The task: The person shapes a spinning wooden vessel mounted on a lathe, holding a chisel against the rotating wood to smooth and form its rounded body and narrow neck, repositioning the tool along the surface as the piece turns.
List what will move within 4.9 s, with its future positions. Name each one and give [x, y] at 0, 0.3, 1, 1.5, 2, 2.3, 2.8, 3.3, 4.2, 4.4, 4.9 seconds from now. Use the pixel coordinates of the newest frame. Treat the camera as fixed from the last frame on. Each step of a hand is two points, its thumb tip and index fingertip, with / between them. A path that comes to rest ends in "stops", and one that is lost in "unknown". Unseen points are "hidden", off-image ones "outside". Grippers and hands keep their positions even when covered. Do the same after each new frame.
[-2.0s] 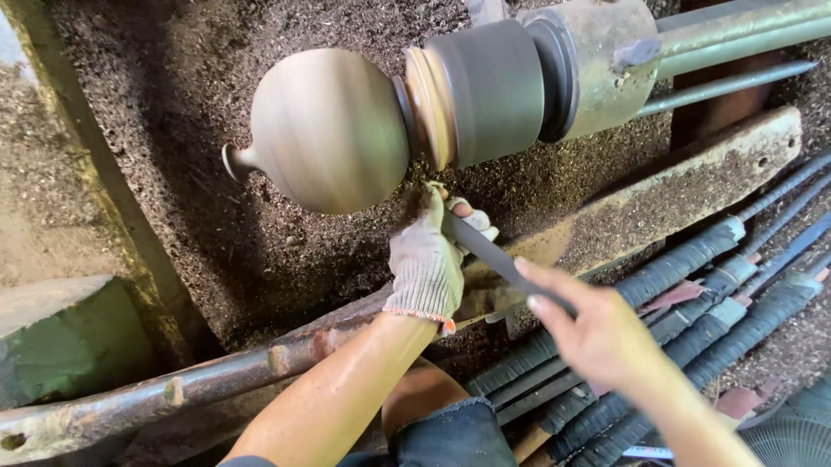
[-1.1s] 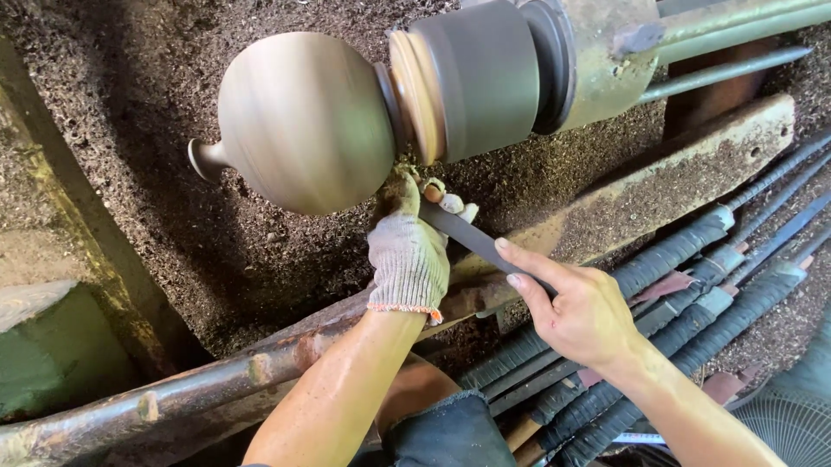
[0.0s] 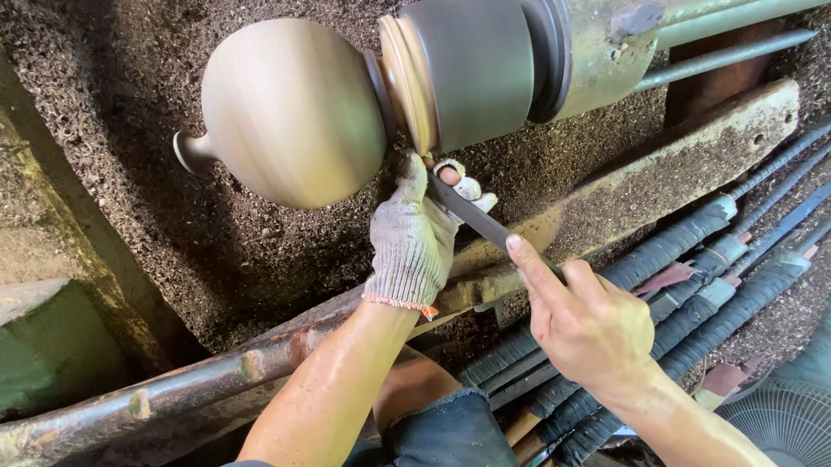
flat steel chisel: [486, 226] [486, 225] [477, 235] [466, 244] [454, 254] [452, 258] [469, 245] [485, 230] [470, 242] [459, 252] [450, 262]
left hand: [409, 154]/[429, 162] [408, 153]/[431, 164] [404, 166]/[421, 170] [398, 174]/[418, 185] [386, 175]/[403, 189] [380, 179]/[399, 190] [394, 165]/[419, 182] [409, 156]/[428, 164] [403, 166]/[425, 178] [397, 165]/[418, 186] [388, 176]/[399, 192]
right hand: [526, 277]/[511, 235] [532, 279]/[510, 237] [513, 283]/[502, 240] [497, 286]/[489, 248] [480, 295]/[477, 257] [477, 300]/[474, 262] [499, 285]/[491, 247] [518, 277]/[509, 234] [494, 290]/[493, 250] [484, 293]/[481, 256] [475, 301]/[471, 263]

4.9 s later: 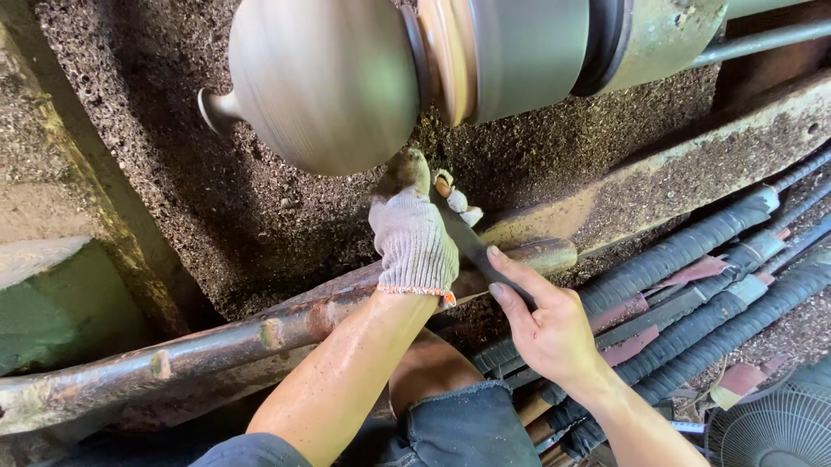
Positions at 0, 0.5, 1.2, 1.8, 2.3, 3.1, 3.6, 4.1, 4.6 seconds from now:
flat steel chisel: [473, 248] [487, 247] [468, 227] [462, 207] [464, 205] [491, 307] [347, 266] [358, 233] [354, 237]
long notched tool rest bar with holes: [257, 340] [257, 340] [257, 340] [257, 340] [257, 340] [136, 339] [86, 309] [92, 295] [92, 295]
left hand: [415, 153]/[426, 171] [396, 71]/outside [407, 222]/[410, 185] [394, 128]/[422, 133] [417, 113]/[422, 121] [336, 292]/[360, 260] [311, 171]/[333, 154] [366, 136]/[374, 141] [344, 128]/[359, 136]
right hand: [495, 290]/[494, 251] [502, 316]/[512, 285] [497, 294]/[501, 260] [489, 260]/[487, 224] [487, 257]/[489, 219] [459, 407]/[507, 362] [330, 344]/[357, 305] [346, 296]/[366, 258] [352, 296]/[374, 258]

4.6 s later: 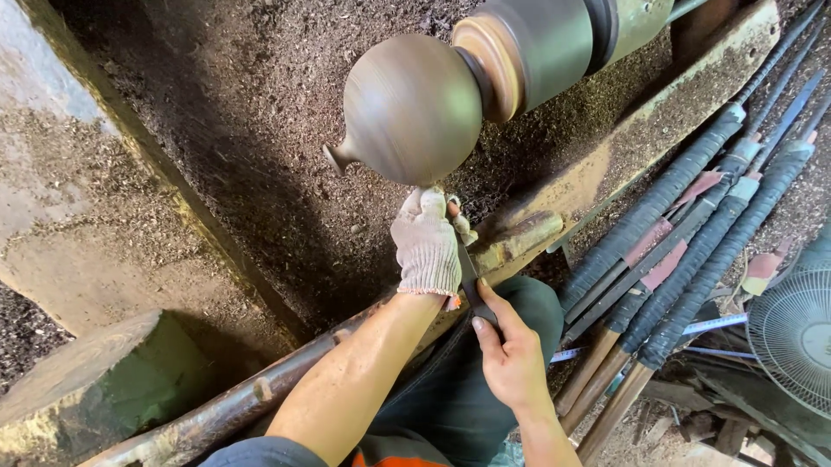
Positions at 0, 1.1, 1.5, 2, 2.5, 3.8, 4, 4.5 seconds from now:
flat steel chisel: [467, 272] [465, 275] [469, 269] [479, 266] [487, 262] [472, 280] [470, 279] [480, 272]
left hand: [436, 190]/[449, 193] [425, 190]/[437, 191] [436, 189]/[444, 181] [450, 189]/[458, 188] [460, 187]/[468, 188] [441, 194]/[448, 188] [438, 196]/[447, 194] [451, 193]/[461, 192]
right hand: [478, 320]/[485, 285] [479, 327]/[475, 287] [482, 329]/[484, 289] [494, 324]/[498, 287] [501, 318]/[506, 284] [482, 332]/[481, 294] [484, 331]/[480, 292] [491, 333]/[496, 297]

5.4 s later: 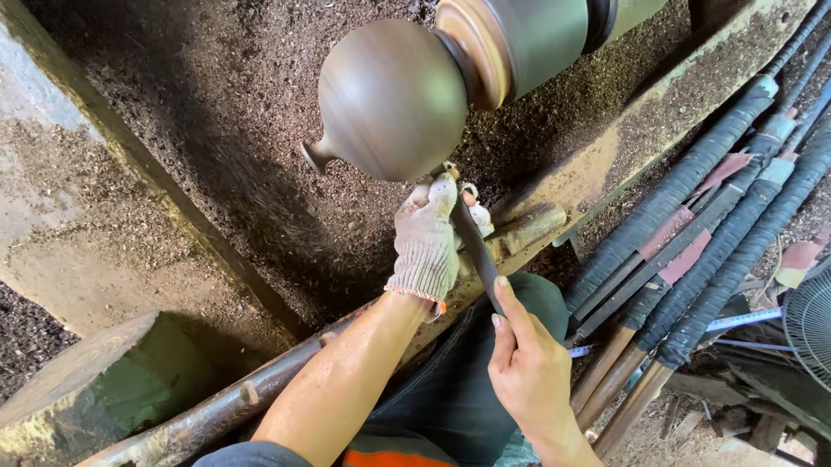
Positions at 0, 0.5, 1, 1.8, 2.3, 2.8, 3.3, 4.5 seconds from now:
flat steel chisel: [478, 252] [465, 262] [453, 273] [435, 291] [400, 313] [397, 292] [405, 270] [404, 281]
long notched tool rest bar with holes: [265, 381] [265, 381] [265, 381] [278, 358] [220, 323] [125, 371] stops
left hand: [446, 174]/[458, 175] [436, 181]/[446, 182] [417, 187]/[423, 183] [292, 405]/[261, 366] [171, 385]/[230, 299] [405, 217]/[409, 203] [413, 181]/[420, 180] [397, 176]/[408, 176]
right hand: [497, 317]/[503, 278] [478, 323]/[486, 284] [466, 330]/[466, 292] [453, 374]/[463, 329] [388, 396]/[413, 357] [388, 365]/[410, 327] [393, 334]/[411, 300] [396, 337]/[409, 294]

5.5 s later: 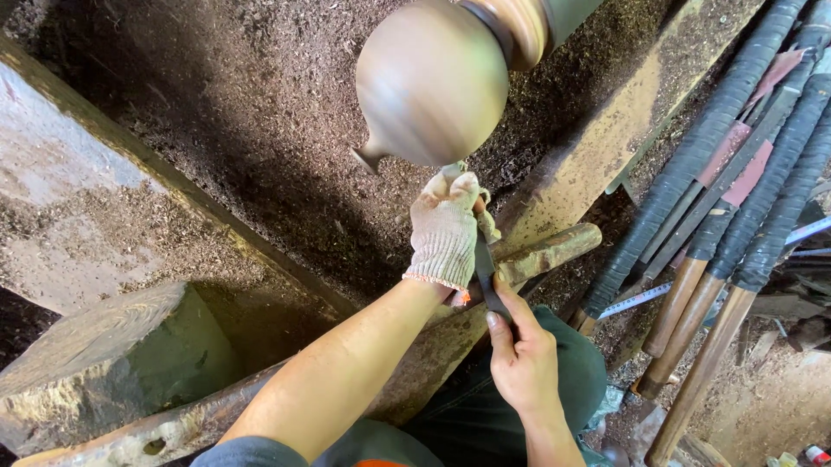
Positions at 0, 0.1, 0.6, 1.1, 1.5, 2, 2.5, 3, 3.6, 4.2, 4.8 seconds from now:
flat steel chisel: [483, 257] [484, 256] [491, 248] [496, 239] [485, 252] [474, 263] [469, 273] [486, 270] [443, 260] [438, 263] [440, 270]
long notched tool rest bar with holes: [269, 385] [269, 385] [269, 385] [269, 385] [269, 385] [269, 385] [269, 385] [276, 376] [262, 346] stops
left hand: [471, 178]/[478, 175] [472, 177]/[478, 170] [476, 167]/[484, 179] [477, 168]/[484, 159] [471, 171]/[478, 170] [455, 174]/[466, 173] [444, 175]/[453, 175] [472, 336]/[457, 300] [438, 177]/[439, 175] [447, 176]/[450, 184] [433, 176]/[437, 178]
right hand: [492, 316]/[500, 281] [493, 314]/[501, 278] [505, 306]/[512, 270] [511, 303]/[517, 266] [494, 311]/[503, 277] [476, 320]/[484, 288] [476, 323]/[476, 284] [489, 349]/[499, 303] [444, 332]/[459, 285] [429, 323]/[444, 281] [438, 328]/[447, 286]

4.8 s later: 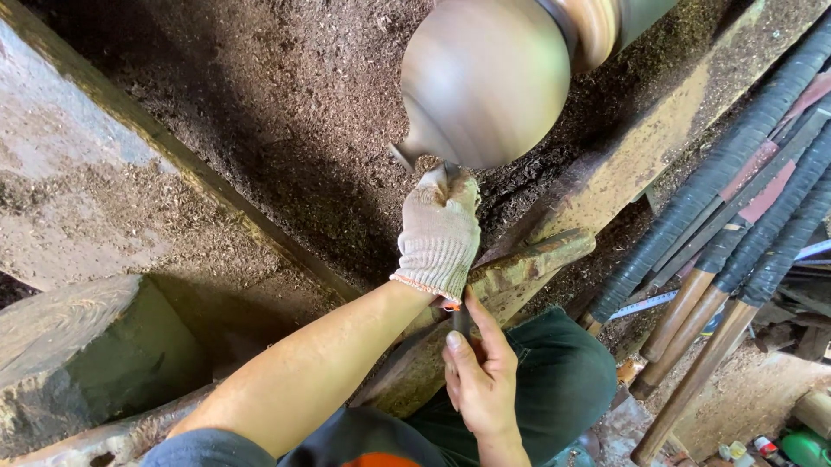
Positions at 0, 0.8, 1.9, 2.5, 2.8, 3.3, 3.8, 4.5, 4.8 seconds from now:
flat steel chisel: [462, 279] [469, 283] [466, 280] [486, 270] [490, 267] [501, 263] [480, 273] [471, 282] [471, 283]
left hand: [468, 180]/[470, 181] [473, 175]/[479, 181] [474, 180]/[474, 172] [498, 181]/[497, 177] [500, 182]/[499, 177] [506, 186]/[504, 169] [493, 185]/[497, 178] [470, 185]/[466, 179] [469, 181]/[470, 176]
right hand: [452, 338]/[464, 294] [467, 341]/[477, 296] [463, 341]/[473, 298] [478, 339]/[493, 297] [485, 334]/[500, 293] [498, 328]/[514, 291] [470, 334]/[487, 295] [471, 338]/[480, 292] [479, 339]/[483, 292]

